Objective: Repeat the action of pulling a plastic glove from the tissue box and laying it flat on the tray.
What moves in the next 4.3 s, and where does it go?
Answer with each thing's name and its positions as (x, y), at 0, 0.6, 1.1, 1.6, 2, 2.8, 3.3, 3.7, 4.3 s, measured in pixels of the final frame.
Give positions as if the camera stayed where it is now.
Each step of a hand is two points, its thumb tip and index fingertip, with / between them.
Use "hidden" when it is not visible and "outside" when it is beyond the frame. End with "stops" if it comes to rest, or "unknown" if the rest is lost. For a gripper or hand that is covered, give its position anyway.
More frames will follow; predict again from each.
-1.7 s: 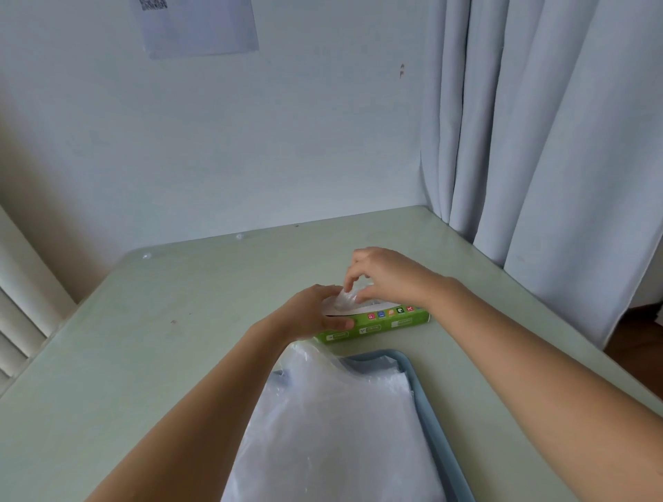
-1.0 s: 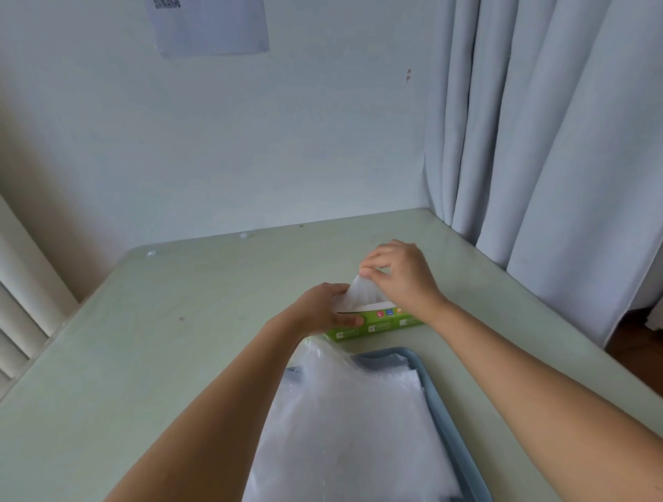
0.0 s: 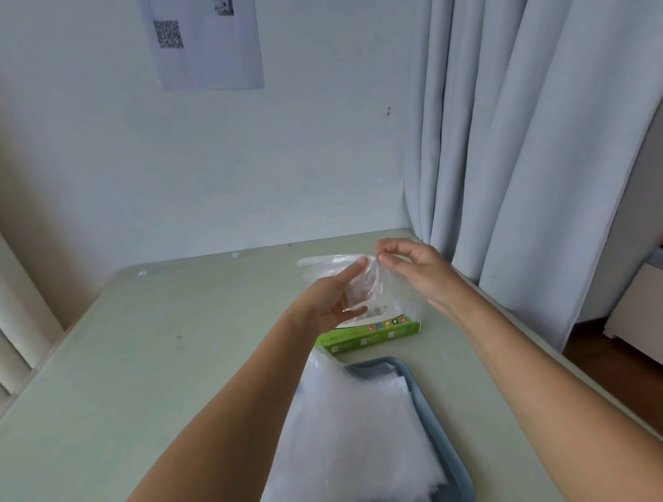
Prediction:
clear plastic glove: (375, 286) (349, 295) (339, 282) (416, 336) (367, 348) (333, 449) (335, 446) (321, 459) (315, 457)
left hand: (366, 263)/(374, 277) (323, 300)/(335, 282) (302, 266)/(303, 250) (348, 244)/(364, 233) (333, 302)/(332, 309) (313, 336)/(309, 313) (346, 442)/(335, 386) (346, 474)/(323, 387) (314, 377)/(300, 351)
right hand: (377, 257)/(372, 250) (373, 271)/(368, 268) (368, 274)/(362, 266) (382, 303)/(320, 264) (378, 279)/(350, 271) (373, 415)/(383, 416) (373, 387)/(365, 347) (337, 478)/(326, 393) (350, 380)/(351, 360)

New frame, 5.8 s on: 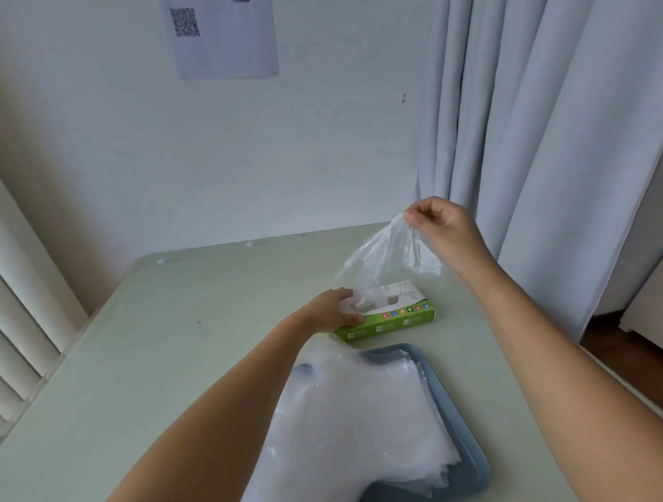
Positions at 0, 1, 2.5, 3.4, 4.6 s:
clear plastic glove: (385, 259) (376, 294) (326, 420) (332, 446) hidden
left hand: (362, 316)/(357, 297) (381, 280)/(376, 289) (368, 447)/(373, 396) (371, 408)/(368, 358) (362, 318)/(345, 294)
right hand: (404, 214)/(406, 217) (464, 273)/(397, 287) (397, 377)/(377, 350) (360, 480)/(348, 384) (359, 307)/(377, 298)

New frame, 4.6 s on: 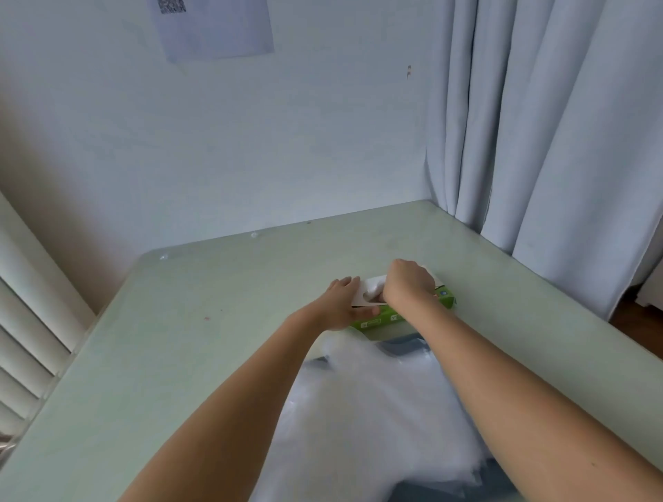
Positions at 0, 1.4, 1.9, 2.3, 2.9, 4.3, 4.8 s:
clear plastic glove: (373, 293) (403, 270) (440, 391) (368, 409) (360, 421) (354, 429) hidden
left hand: (376, 307)/(357, 282) (369, 213)/(401, 250) (413, 345)/(460, 375) (302, 407)/(313, 386) (369, 419)/(384, 378) (363, 299)/(350, 274) (374, 312)/(351, 286)
right hand: (373, 295)/(391, 285) (444, 248)/(453, 244) (490, 373)/(428, 382) (411, 371)/(416, 376) (384, 382)/(382, 377) (388, 291)/(406, 297) (370, 297)/(393, 288)

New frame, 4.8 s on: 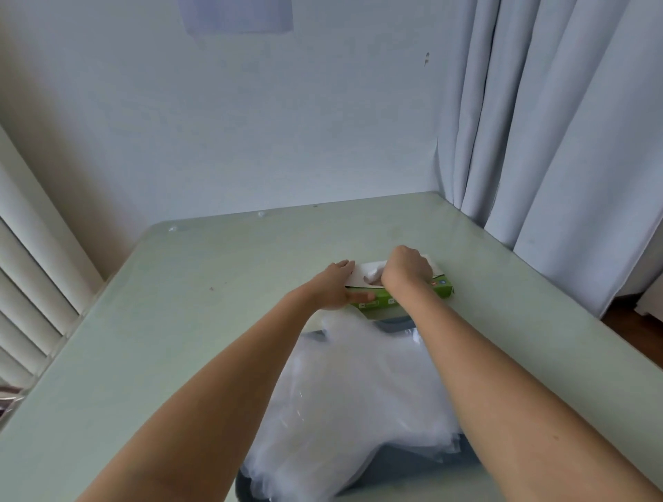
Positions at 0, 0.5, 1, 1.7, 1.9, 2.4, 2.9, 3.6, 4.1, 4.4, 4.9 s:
clear plastic glove: (373, 274) (377, 271) (385, 268) (378, 266) (389, 249) (403, 236) (381, 320) (344, 361) (340, 384) (342, 392) (343, 381)
left hand: (373, 293)/(353, 269) (374, 294)/(350, 258) (375, 294)/(351, 257) (374, 294)/(350, 259) (373, 294)/(350, 260) (328, 193)/(390, 236) (368, 273)/(410, 252) (295, 371)/(342, 300) (312, 349)/(329, 317) (296, 340)/(301, 281) (394, 432)/(391, 428)
right hand: (371, 280)/(393, 272) (393, 266)/(398, 275) (382, 230)/(389, 231) (381, 242)/(379, 253) (397, 204)/(394, 209) (431, 178)/(433, 176) (490, 219)/(426, 235) (423, 305)/(425, 295) (400, 305)/(391, 319) (398, 336)/(394, 347) (405, 328)/(407, 316)

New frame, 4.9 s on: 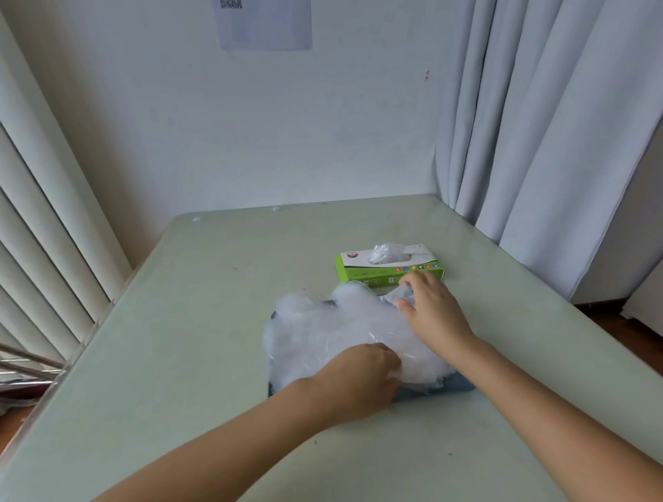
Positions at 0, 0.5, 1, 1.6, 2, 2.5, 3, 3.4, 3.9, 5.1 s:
clear plastic glove: (350, 340) (348, 349) (343, 342) (358, 350) (350, 353) hidden hidden hidden hidden hidden
clear plastic glove: (387, 254) (387, 254) (387, 254) (387, 254) (387, 254) (385, 252) (393, 201) (384, 242) (414, 270) (352, 350)
left hand: (392, 372)/(389, 372) (335, 384)/(323, 385) (393, 325)/(388, 294) (362, 360)/(339, 316) (362, 262)/(356, 251) (380, 267)/(371, 252) (375, 265)/(368, 259) (364, 185)/(399, 239) (401, 264)/(408, 258) (320, 276)/(316, 267)
right hand: (402, 298)/(404, 289) (376, 359)/(365, 321) (379, 372)/(374, 314) (377, 372)/(382, 314) (398, 260)/(406, 248) (397, 254)/(399, 254) (418, 176)/(424, 176) (430, 214)/(435, 209) (470, 234)/(445, 199) (393, 314)/(407, 324)

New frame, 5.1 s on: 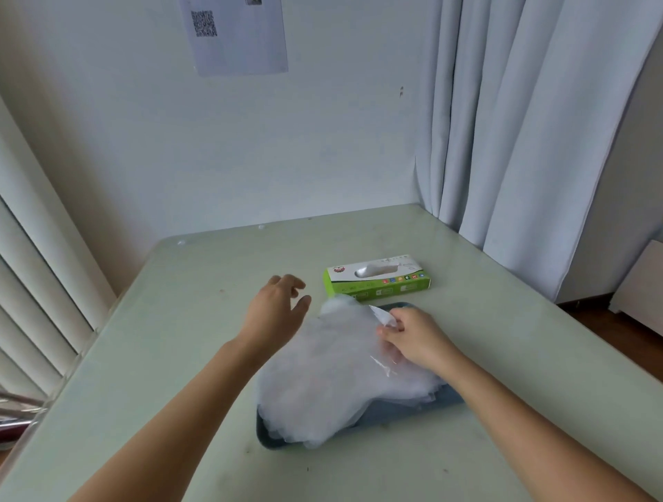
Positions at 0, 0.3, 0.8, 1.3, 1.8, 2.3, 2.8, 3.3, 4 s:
left hand: (306, 294)/(301, 285) (380, 345)/(374, 315) (386, 366)/(370, 324) (366, 388)/(335, 335) (355, 272)/(347, 260) (356, 280)/(348, 264) (355, 282)/(347, 264) (355, 282)/(347, 263) (361, 283)/(347, 261)
right hand: (381, 327)/(395, 337) (389, 333)/(404, 344) (397, 325)/(379, 306) (368, 376)/(360, 327) (363, 271)/(389, 278) (387, 269)/(387, 269) (392, 264)/(392, 276) (379, 265)/(384, 277) (370, 263)/(375, 267)

